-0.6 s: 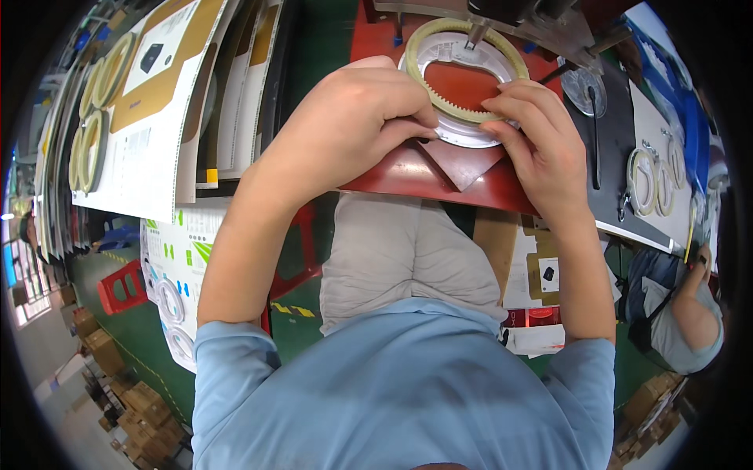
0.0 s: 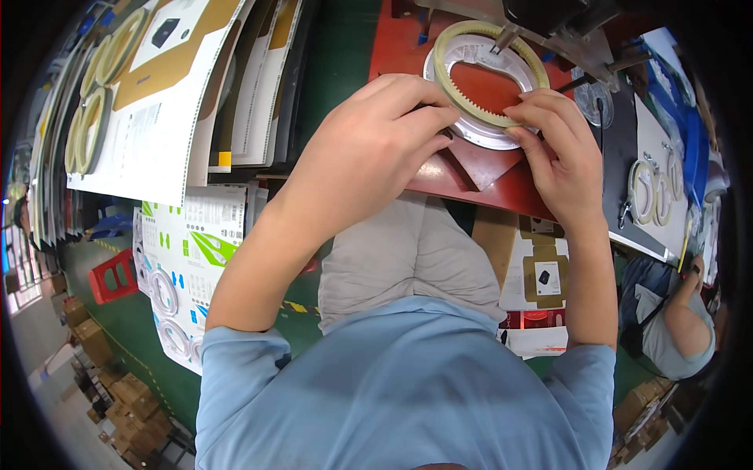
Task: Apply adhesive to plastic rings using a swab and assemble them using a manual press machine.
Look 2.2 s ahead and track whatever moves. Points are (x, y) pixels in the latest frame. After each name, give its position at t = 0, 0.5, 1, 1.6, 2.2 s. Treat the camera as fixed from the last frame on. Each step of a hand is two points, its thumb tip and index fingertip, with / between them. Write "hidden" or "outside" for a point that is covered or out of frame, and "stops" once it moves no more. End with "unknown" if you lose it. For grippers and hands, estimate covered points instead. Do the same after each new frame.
left hand: (435, 140)/(453, 117) (434, 136)/(453, 114) (441, 126)/(447, 116) (451, 127)/(448, 117) (437, 150)/(457, 120)

